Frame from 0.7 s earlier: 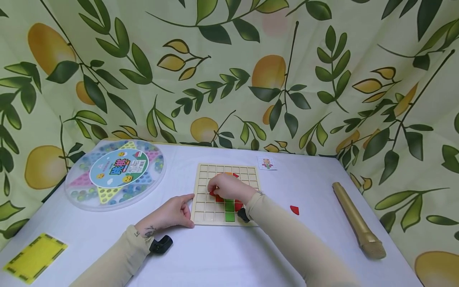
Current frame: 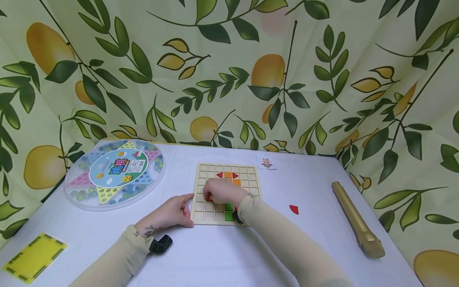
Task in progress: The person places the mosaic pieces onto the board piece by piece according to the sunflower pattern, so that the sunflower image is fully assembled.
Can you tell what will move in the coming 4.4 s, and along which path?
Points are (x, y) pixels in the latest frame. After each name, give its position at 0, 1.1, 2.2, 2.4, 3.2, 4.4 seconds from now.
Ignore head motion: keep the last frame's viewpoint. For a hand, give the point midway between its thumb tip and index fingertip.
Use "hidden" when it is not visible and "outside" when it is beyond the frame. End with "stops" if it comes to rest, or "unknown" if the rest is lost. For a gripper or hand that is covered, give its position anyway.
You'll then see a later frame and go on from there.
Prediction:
red quarter-circle mosaic piece: (294, 209) hidden (294, 209) (293, 208) (224, 204) (219, 205)
right hand: (210, 201) (263, 177) (299, 214) (299, 215) (227, 211) (222, 212)

